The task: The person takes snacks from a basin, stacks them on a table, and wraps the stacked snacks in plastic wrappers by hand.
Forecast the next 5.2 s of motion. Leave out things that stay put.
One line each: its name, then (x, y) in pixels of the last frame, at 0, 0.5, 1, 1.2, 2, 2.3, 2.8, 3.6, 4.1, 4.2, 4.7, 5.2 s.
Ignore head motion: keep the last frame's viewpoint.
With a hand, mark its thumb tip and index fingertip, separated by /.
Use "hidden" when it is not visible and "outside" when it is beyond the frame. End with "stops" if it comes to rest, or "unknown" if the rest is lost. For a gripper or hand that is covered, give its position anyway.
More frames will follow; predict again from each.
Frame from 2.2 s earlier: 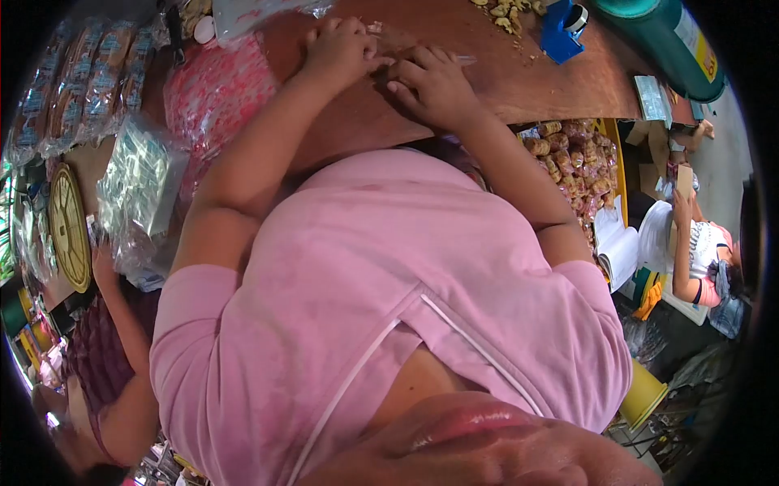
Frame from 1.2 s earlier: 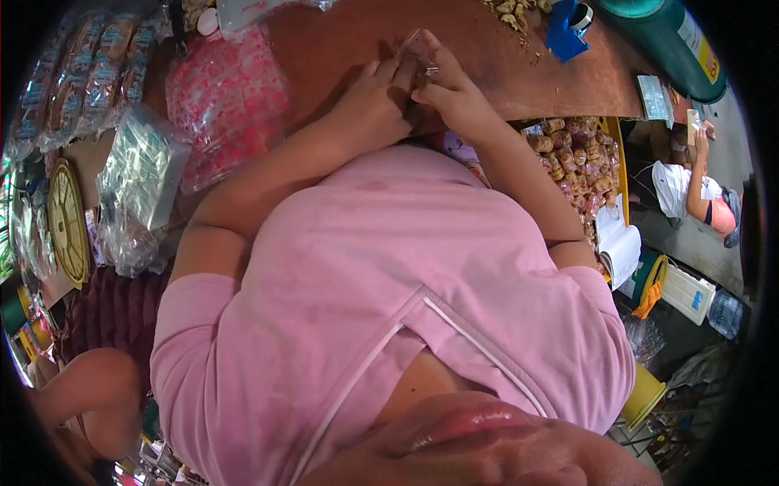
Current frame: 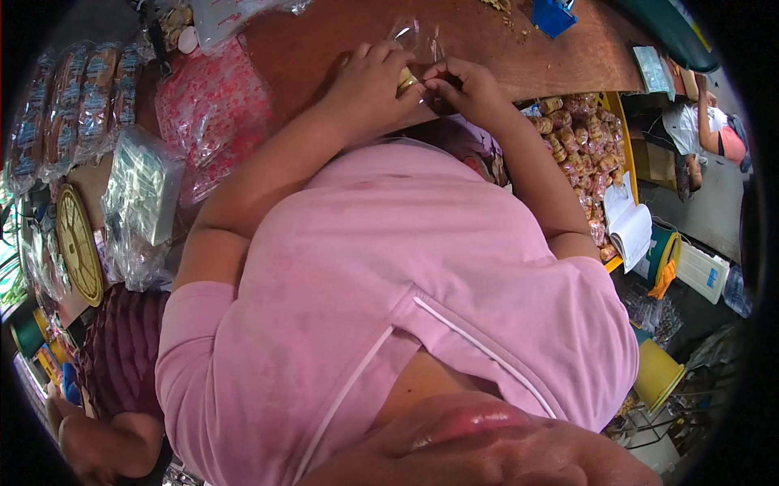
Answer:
stack of round biscuits: (405, 80) (406, 91) (404, 90) (401, 87) (395, 90) (393, 92) (391, 82) (391, 87) hidden hidden hidden (383, 98)
clear plastic wrapper with red print: (419, 58) (429, 70) (426, 76) (423, 66) (417, 68) (416, 73) (413, 71) (407, 77) (415, 81) (417, 81) (409, 83) (400, 85)
left hand: (419, 90)/(410, 61) (418, 101)/(412, 67) (415, 101)/(411, 73) (415, 98)/(407, 70) (406, 100)/(402, 72) (403, 101)/(398, 75) (406, 96)/(410, 87) (404, 94)/(400, 89) (410, 90)/(404, 67) (412, 92)/(405, 67) (427, 100)/(426, 61) (397, 108)/(396, 77)
right hand: (429, 87)/(426, 78) (441, 111)/(441, 92) (440, 121)/(434, 112) (431, 104)/(426, 95) (430, 98)/(431, 86) (435, 96)/(433, 88) (439, 58)/(446, 42) (425, 85)/(417, 79) (424, 92)/(412, 81) (424, 94)/(414, 81) (428, 89)/(423, 75) (430, 73)/(427, 63)

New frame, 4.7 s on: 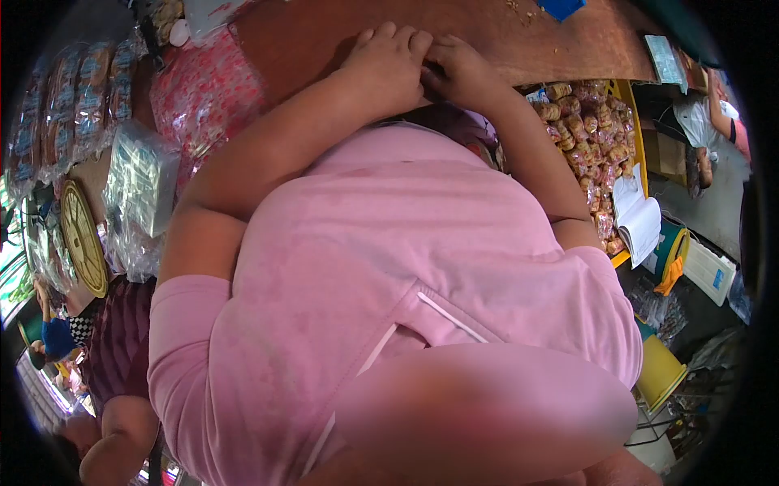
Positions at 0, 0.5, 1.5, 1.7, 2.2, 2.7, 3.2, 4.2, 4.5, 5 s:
stack of round biscuits: hidden (375, 83) (355, 70) (350, 67) (348, 69) (349, 73) (383, 20) (367, 56) (367, 57) (370, 63)
clear plastic wrapper with red print: (403, 67) (394, 69) (362, 50) (359, 56) (354, 52) (338, 70) (376, 75) (369, 64) (376, 63) (401, 68)
left hand: (423, 84)/(421, 43) (390, 93)/(389, 60) (361, 90)/(347, 39) (362, 91)/(327, 26) (339, 97)/(315, 27) (293, 92)/(293, 86) (345, 105)/(345, 83) (370, 83)/(376, 18) (361, 82)/(379, 27) (361, 85)/(394, 37)
right hand: (425, 73)/(418, 58) (426, 55)/(423, 45) (385, 81)/(364, 33) (371, 85)/(342, 29) (363, 94)/(336, 43) (362, 93)/(336, 54) (392, 35)/outside (367, 83)/(378, 20) (447, 71)/(458, 40) (440, 87)/(451, 108)

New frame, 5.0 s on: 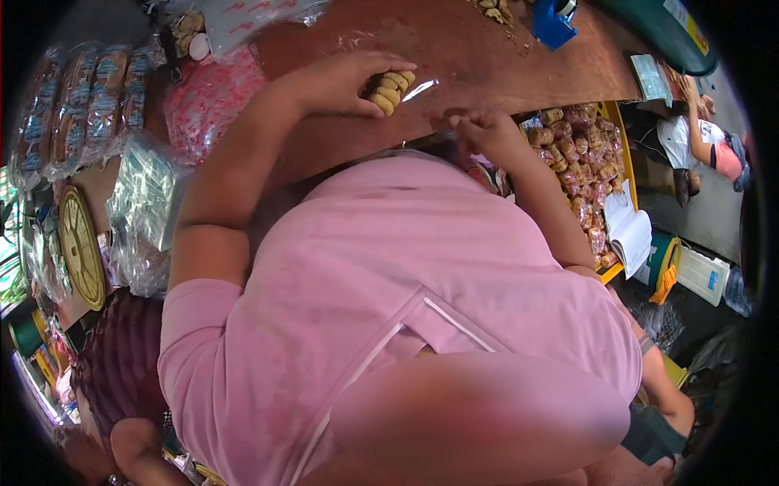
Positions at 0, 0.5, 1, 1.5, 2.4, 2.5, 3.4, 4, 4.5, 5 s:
clear plastic wrapper with red print: (416, 97) (409, 97) (401, 93) (392, 73) (369, 92) (369, 85) (357, 73) (369, 62) (373, 57) (369, 55)
left hand: (380, 112)/(411, 68) (389, 112)/(421, 61) (394, 112)/(425, 58) (395, 109)/(409, 34) (359, 122)/(354, 116) (357, 101)/(352, 95) (368, 132)/(358, 111) (358, 90)/(362, 81) (355, 81)/(357, 69) (343, 72)/(332, 65)
right hand: (451, 116)/(459, 135) (460, 84)/(457, 93) (444, 77)/(442, 86) (399, 105)/(395, 98) (381, 99)/(379, 89) (382, 99)/(380, 87) (373, 97)/(373, 84) (377, 94)/(377, 81) (373, 102)/(364, 86) (363, 100)/(356, 78)

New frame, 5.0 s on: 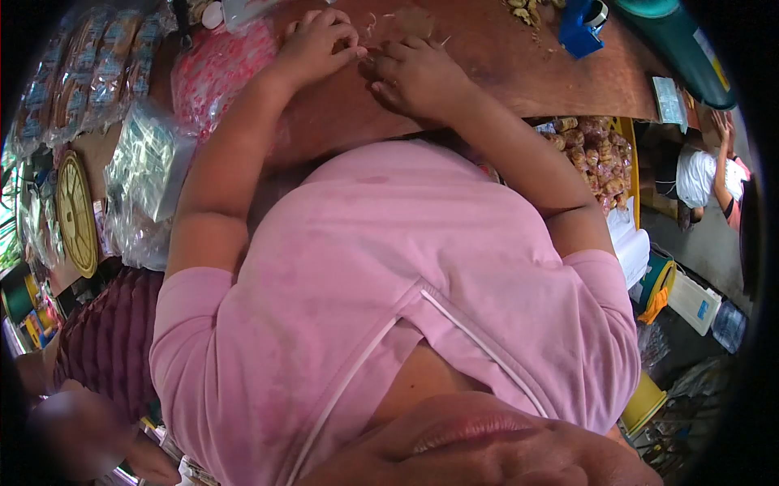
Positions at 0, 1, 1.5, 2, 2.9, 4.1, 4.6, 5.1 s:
stack of round biscuits: hidden hidden (415, 76) (416, 84) (408, 90) stops
clear plastic wrapper with red print: (389, 39) (410, 45) (424, 58) (437, 72) (443, 82) (422, 79) stops
left hand: (361, 53)/(349, 45) (401, 85)/(399, 61) (416, 97)/(409, 60) (430, 95)/(413, 69) (420, 101)/(412, 82) stops
right hand: (379, 85)/(373, 60) (408, 77)/(403, 47) (439, 92)/(421, 35) (455, 106)/(459, 96) (443, 134)/(442, 114) (427, 71)/(427, 62) (423, 55)/(419, 47) (428, 61)/(415, 47)

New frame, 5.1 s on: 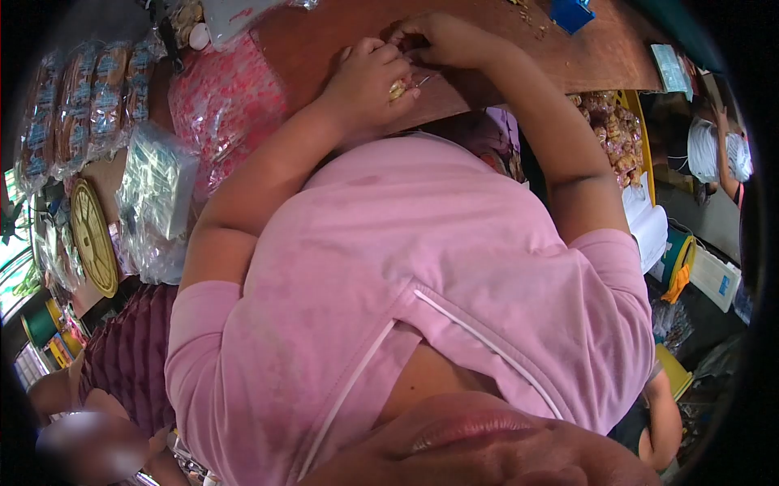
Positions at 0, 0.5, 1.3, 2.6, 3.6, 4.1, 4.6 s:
stack of round biscuits: (397, 89) (398, 89) (403, 85) (409, 85) (476, 61) (483, 26) (458, 34)
clear plastic wrapper with red print: (411, 70) (412, 75) (416, 71) (411, 76) (476, 61) (483, 26) (458, 34)
piece of clear tape: hidden hidden hidden hidden hidden (556, 29) (469, 39)
left hand: (412, 92)/(405, 79) (414, 93)/(401, 80) (425, 93)/(409, 76) (408, 90)/(401, 79) (490, 83)/(474, 55) (511, 50)/(491, 26) outside/(473, 13)
right hand: (414, 54)/(400, 41) (409, 59)/(393, 45) (420, 80)/(414, 64) (420, 69)/(416, 60) outside (567, 27)/(570, 35) (476, 49)/(499, 51)

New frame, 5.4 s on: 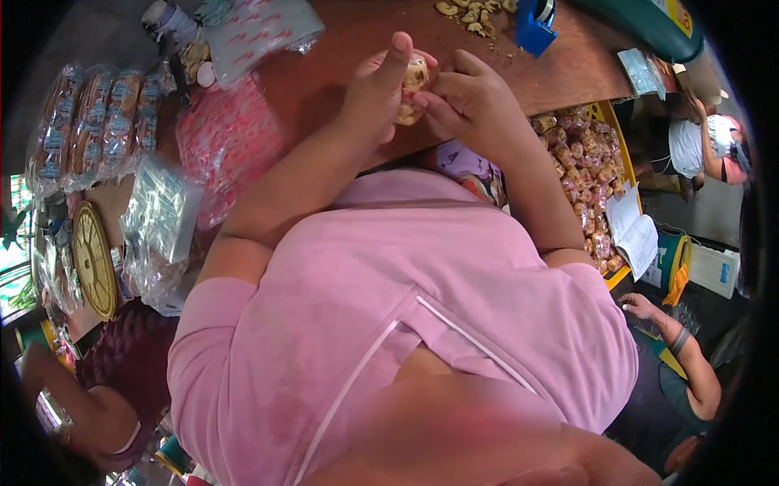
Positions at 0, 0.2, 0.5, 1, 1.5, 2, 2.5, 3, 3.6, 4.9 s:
stack of round biscuits: (411, 89) (415, 95) (412, 99) (429, 95) hidden hidden hidden hidden hidden hidden
clear plastic wrapper with red print: (413, 85) (415, 90) (411, 94) (428, 91) hidden hidden hidden hidden hidden hidden
handful of round biscuits: hidden hidden hidden hidden hidden outside outside (424, 57) stops
left hand: (395, 30)/(428, 68) (368, 31)/(436, 73) (353, 39)/(428, 79) (390, 42)/(445, 67) (363, 39)/(370, 38) (387, 52)/(387, 47) (389, 52)/(389, 49) (379, 47)/(383, 46) (369, 44)/(373, 46) (370, 42)/(377, 43)
right hand: (422, 104)/(432, 99) (424, 99)/(453, 97) (424, 86)/(437, 78) (416, 120)/(444, 101) (577, 128)/(591, 115) outside outside (435, 49)/(425, 28) (465, 51)/(470, 46) (467, 47)/(471, 38)

